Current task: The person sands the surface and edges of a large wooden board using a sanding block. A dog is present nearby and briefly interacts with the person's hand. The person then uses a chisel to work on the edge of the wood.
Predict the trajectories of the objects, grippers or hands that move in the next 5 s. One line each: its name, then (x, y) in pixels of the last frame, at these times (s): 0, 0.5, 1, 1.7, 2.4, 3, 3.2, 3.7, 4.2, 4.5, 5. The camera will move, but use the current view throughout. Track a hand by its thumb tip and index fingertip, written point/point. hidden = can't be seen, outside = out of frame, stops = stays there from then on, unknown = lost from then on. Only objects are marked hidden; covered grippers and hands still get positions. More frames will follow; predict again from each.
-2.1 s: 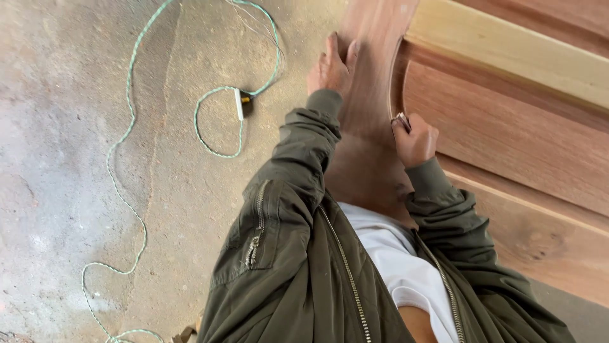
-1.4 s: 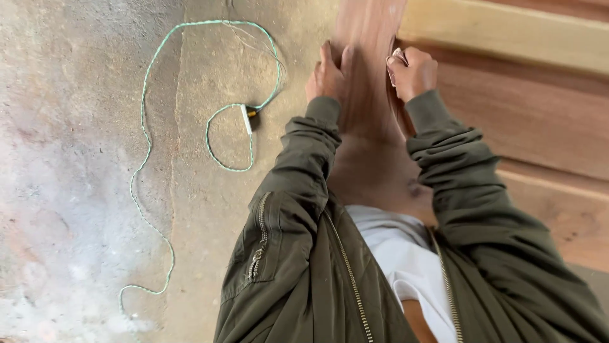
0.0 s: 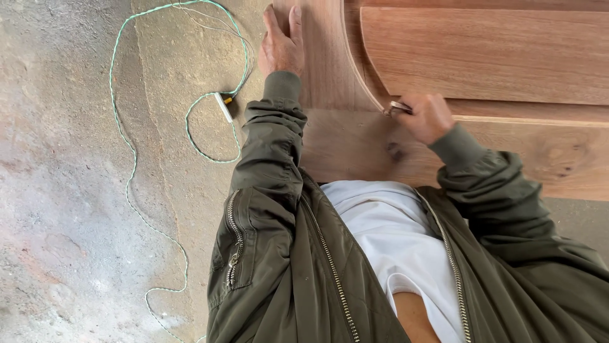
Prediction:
folded piece of sandpaper: (399, 108) (403, 109) (389, 122) (461, 125) (393, 123) (434, 128) (391, 124) (453, 112) (405, 112) (421, 114) (394, 111)
right hand: (395, 108)/(404, 112) (410, 108)/(402, 106) (399, 122)/(389, 113) (468, 122)/(455, 113) (408, 123)/(395, 112) (442, 126)/(428, 115) (403, 126)/(395, 114) (458, 113)/(454, 110) (418, 111)/(412, 110) (430, 112)/(424, 109) (409, 110)/(400, 107)

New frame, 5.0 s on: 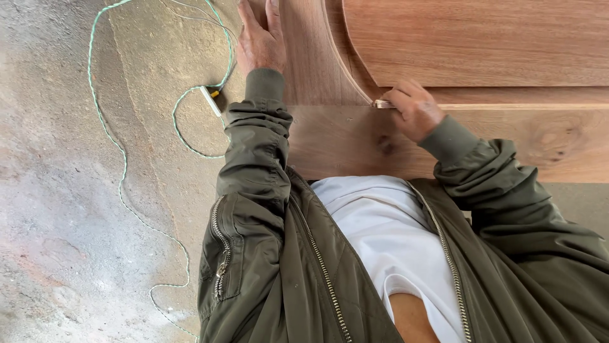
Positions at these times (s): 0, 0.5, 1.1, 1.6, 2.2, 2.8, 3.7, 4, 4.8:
folded piece of sandpaper: (383, 104) (382, 100) (421, 105) (445, 95) (477, 81) stops
chisel with a dark blue handle: hidden hidden hidden hidden (353, 259) (353, 259) (439, 260) (508, 261) (500, 128)
left hand: (273, 3)/(252, 6) outside/(252, 1) (277, 2)/outside (308, 63)/(297, 34) (377, 133)/(393, 131) (378, 137)/(388, 129) (370, 98)/(378, 93) (373, 89)/(375, 92) (407, 111)/(412, 76)
right hand: (398, 103)/(388, 100) (384, 98)/(387, 101) (426, 103)/(416, 99) (423, 132)/(455, 115) (365, 235)/(367, 233) (341, 247)/(341, 249) (383, 275)/(393, 271) (481, 278)/(497, 260) (529, 156)/(513, 118)

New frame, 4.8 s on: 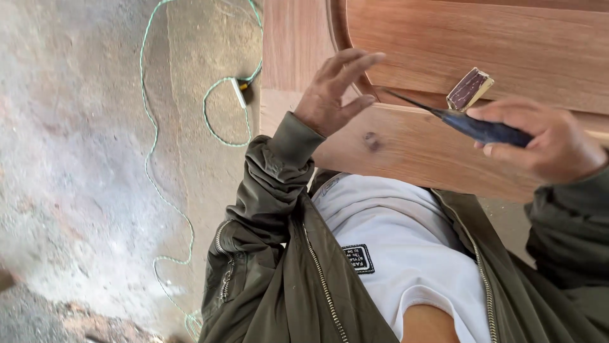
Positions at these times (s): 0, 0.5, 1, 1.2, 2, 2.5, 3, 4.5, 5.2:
chisel with a dark blue handle: (455, 119) (431, 28) (394, 35) (392, 38) (379, 38) (370, 41) (377, 39) (362, 48) (364, 34)
left hand: (375, 96)/(378, 60) (396, 81)/(393, 82) (377, 80)/(370, 85) (377, 82)/(369, 86) (373, 82)/(364, 88) (370, 86)/(359, 93) (372, 82)/(364, 88) (368, 89)/(356, 94) (371, 87)/(359, 96)
right hand: (483, 152)/(471, 113) outside outside/(409, 8) outside/(406, 9) outside/(387, 13) outside/(370, 22) outside/(381, 21) (354, 7)/(354, 22) (355, 2)/(355, 16)

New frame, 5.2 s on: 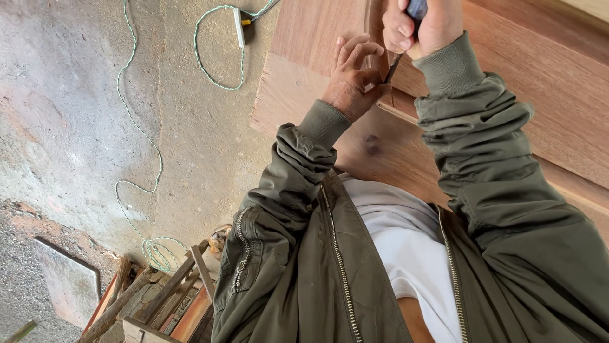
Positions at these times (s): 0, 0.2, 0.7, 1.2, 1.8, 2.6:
chisel with a dark blue handle: (408, 33) (419, 38) (420, 35) (379, 37) (424, 42) (423, 44)
right hand: outside/(403, 5) outside/(423, 7) outside/(426, 8) outside/(365, 17) outside/(429, 9) outside/(430, 8)

